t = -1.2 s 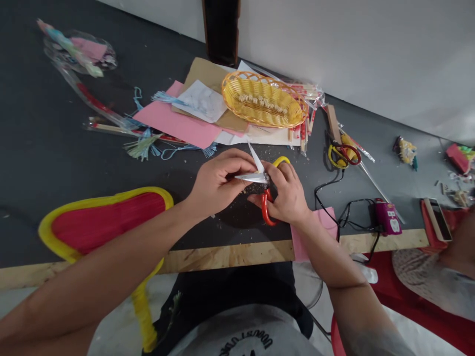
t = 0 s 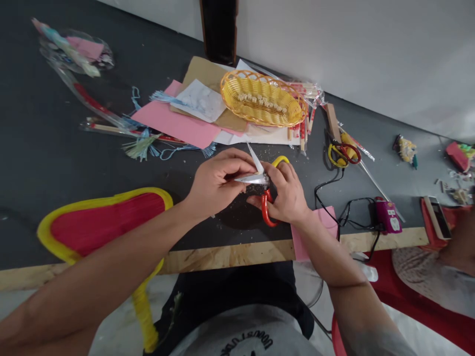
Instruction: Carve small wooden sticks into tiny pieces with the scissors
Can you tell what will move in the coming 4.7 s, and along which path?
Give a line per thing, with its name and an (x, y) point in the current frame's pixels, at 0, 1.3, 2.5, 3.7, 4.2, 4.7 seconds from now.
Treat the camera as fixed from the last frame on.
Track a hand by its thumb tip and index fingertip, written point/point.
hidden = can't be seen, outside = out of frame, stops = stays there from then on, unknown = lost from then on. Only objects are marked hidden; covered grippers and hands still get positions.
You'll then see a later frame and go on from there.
right hand: (248, 197)/(257, 163) (251, 195)/(258, 169) (248, 195)/(256, 168) (248, 205)/(252, 175) (244, 201)/(254, 168) (244, 204)/(253, 168)

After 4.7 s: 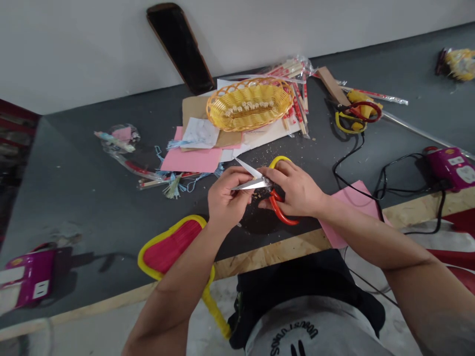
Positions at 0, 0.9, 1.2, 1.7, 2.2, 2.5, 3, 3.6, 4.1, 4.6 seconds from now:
scissors with red and yellow handles: (267, 184) (267, 183) (268, 183) (268, 185) (270, 188) (268, 181) (267, 182) (267, 183) (269, 188) (280, 161)
small wooden stick: (252, 179) (252, 179) (253, 179) (253, 180) (253, 182) (254, 176) (253, 178) (254, 180) (251, 181) (238, 168)
left hand: (257, 181)/(257, 187) (255, 182)/(255, 185) (254, 183)/(255, 185) (255, 183)/(256, 186) (255, 182)/(255, 183) (255, 180)/(255, 182) (256, 181)/(256, 185) (256, 182)/(258, 186) (253, 181)/(255, 186) (241, 169)/(241, 172)
right hand: (257, 207)/(256, 172) (257, 206)/(257, 168) (257, 209)/(256, 169) (259, 203)/(257, 170) (259, 209)/(256, 178) (259, 204)/(256, 169) (257, 208)/(255, 171) (259, 202)/(257, 170) (257, 208)/(257, 178) (272, 177)/(273, 149)

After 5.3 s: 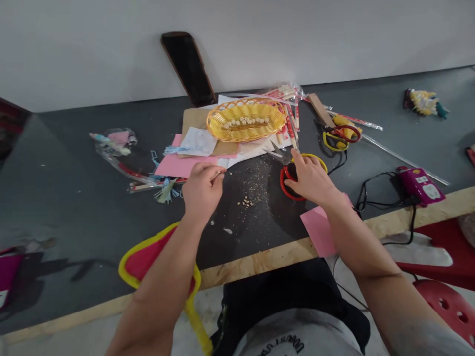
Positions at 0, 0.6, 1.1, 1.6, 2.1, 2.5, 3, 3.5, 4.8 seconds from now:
scissors with red and yellow handles: (288, 164) (287, 164) (287, 164) (279, 166) (273, 171) (260, 181) (261, 182) (263, 177) (258, 186)
small wooden stick: (223, 172) hidden hidden (226, 167) (229, 169) (237, 175) (238, 178) (238, 174) (241, 181)
left hand: (221, 175)/(225, 170) (237, 177)/(239, 176) (229, 172)/(231, 162) (227, 170)/(228, 166) (227, 171)/(233, 170) (238, 181)/(239, 177) (239, 180)/(242, 180) (240, 178)/(240, 174) (246, 182)/(244, 182)
right hand: (288, 180)/(291, 152) (287, 172)/(290, 158) (288, 177)/(290, 158) (286, 177)/(280, 159) (267, 187)/(266, 162) (257, 201)/(255, 167) (256, 200)/(255, 171) (254, 202)/(259, 167) (249, 208)/(251, 174)

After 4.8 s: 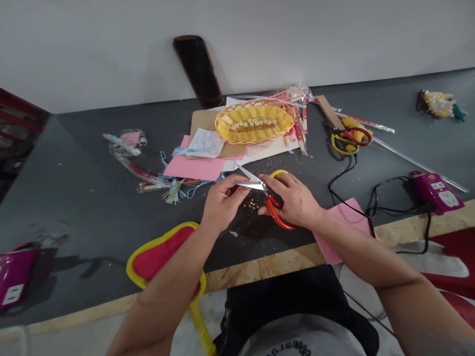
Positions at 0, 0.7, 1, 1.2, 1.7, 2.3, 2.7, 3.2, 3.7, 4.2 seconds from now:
right hand: (257, 211)/(259, 176) (256, 208)/(258, 178) (256, 213)/(257, 178) (256, 215)/(256, 179) (257, 210)/(258, 180) (255, 211)/(257, 177) (257, 211)/(256, 178) (257, 208)/(258, 179) (258, 204)/(271, 180) (255, 215)/(268, 178)

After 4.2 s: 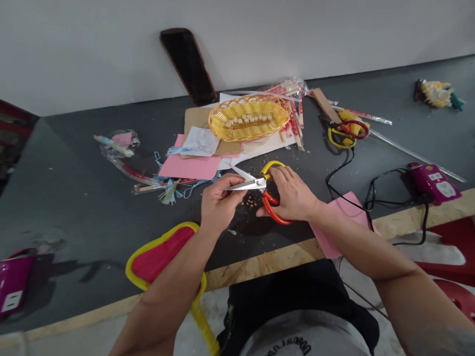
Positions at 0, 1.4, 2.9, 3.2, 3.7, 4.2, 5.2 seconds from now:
right hand: (253, 212)/(265, 175) (254, 206)/(266, 180) (254, 203)/(268, 185) (254, 202)/(268, 180) (252, 206)/(266, 182) (253, 204)/(267, 186) (254, 206)/(268, 187)

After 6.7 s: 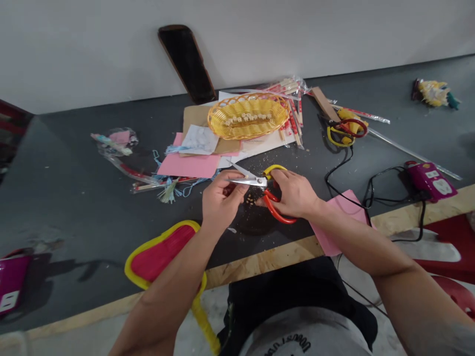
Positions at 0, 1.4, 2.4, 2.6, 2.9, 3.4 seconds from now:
scissors with red and yellow handles: (263, 183) (264, 189) (264, 187) (265, 189) (265, 189) (271, 174)
left hand: (249, 182)/(246, 182) (246, 183)/(247, 189) (250, 184)/(248, 189) (251, 183)/(247, 188) (246, 184)/(246, 188) (240, 174)/(237, 177)
right hand: (254, 201)/(269, 183) (253, 210)/(268, 194) (253, 205)/(266, 186) (254, 207)/(266, 189) (255, 208)/(268, 191) (261, 189)/(274, 177)

